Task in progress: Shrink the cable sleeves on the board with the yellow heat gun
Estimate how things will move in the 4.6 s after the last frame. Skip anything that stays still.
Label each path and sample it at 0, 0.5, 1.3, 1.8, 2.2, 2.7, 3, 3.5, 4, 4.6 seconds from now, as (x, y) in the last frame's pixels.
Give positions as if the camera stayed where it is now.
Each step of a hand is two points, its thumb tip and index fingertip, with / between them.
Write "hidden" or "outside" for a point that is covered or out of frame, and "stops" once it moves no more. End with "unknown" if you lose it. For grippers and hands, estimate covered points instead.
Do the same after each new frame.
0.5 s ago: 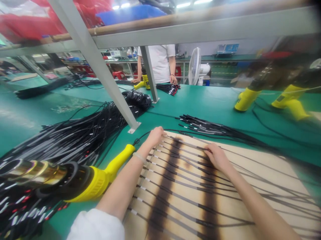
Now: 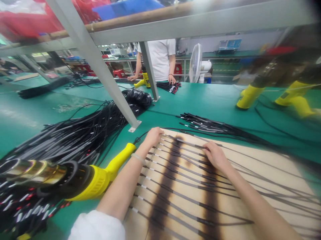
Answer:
right hand: (205, 149)/(203, 149) (204, 149)/(201, 148) (211, 150)/(209, 150) (215, 147)/(213, 147) (216, 141)/(215, 138) (209, 152)/(208, 151) (209, 151)/(209, 150) (204, 159)/(204, 157) (207, 158)/(207, 157) (203, 165)/(202, 164)

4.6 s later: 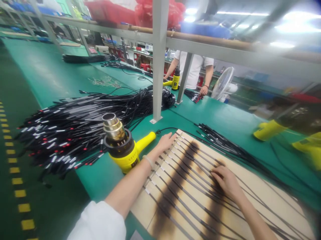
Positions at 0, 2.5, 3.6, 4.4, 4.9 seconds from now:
left hand: (178, 135)/(174, 134) (174, 136)/(175, 137) (171, 144)/(168, 142) (169, 145)/(169, 142) (168, 148)/(166, 145)
right hand: (214, 173)/(212, 172) (184, 149)/(180, 150) (196, 170)/(195, 170) (185, 161)/(184, 159) (176, 164)/(175, 166)

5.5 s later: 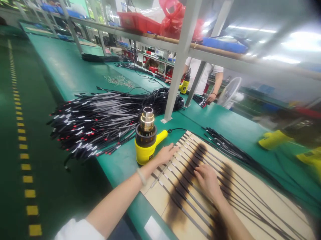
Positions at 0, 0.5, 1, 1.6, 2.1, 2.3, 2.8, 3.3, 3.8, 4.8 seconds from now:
left hand: (178, 147)/(173, 144) (177, 148)/(172, 145) (174, 151)/(170, 146) (173, 158)/(168, 150) unknown
right hand: (196, 171)/(195, 171) (182, 165)/(180, 166) (178, 172)/(174, 172) (182, 183)/(178, 181) (186, 199)/(183, 196) (186, 200)/(183, 194) (195, 194)/(192, 187) (209, 173)/(207, 170) (204, 155)/(201, 156) (207, 158)/(204, 159)

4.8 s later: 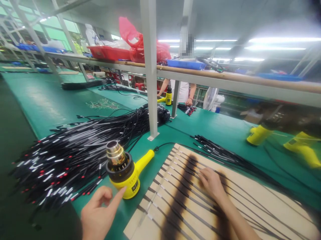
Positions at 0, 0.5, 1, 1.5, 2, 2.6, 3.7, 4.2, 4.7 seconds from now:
yellow heat gun: (125, 177) (139, 155) (211, 163) (231, 138) (220, 132) (216, 132) (212, 131) (210, 131) (209, 131)
left hand: (126, 189)/(113, 194) (146, 163)/(137, 149) (212, 143)/(219, 147) (176, 147)/(171, 136) (175, 148)/(173, 142) (175, 148)/(174, 143) unknown
right hand: (200, 174)/(198, 174) (228, 182)/(225, 179) (223, 172)/(219, 145) (219, 145)/(229, 137) (209, 138)/(220, 134) (205, 139)/(216, 135) (201, 138)/(212, 134) (199, 138)/(210, 134) (198, 139)/(210, 132)

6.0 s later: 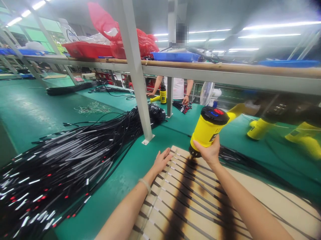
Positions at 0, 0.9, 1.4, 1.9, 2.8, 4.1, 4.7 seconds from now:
yellow heat gun: (206, 132) (214, 139) (209, 136) (208, 135) (207, 135) (212, 142) (209, 140)
right hand: (194, 142)/(207, 134) (201, 150)/(214, 141) (197, 146)/(209, 139) (195, 145)/(207, 138) (194, 146)/(207, 139) (198, 153)/(212, 141) (195, 152)/(208, 140)

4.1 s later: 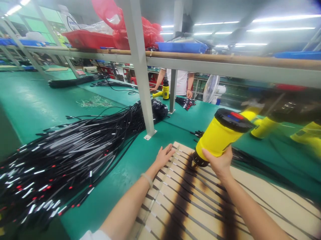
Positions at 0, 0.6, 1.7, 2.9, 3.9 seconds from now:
yellow heat gun: (217, 139) (213, 137) (219, 145) (213, 144) (208, 144)
right hand: (202, 149)/(216, 138) (198, 148)/(212, 137) (201, 156)/(215, 145) (197, 158)/(210, 147) (192, 156)/(204, 145)

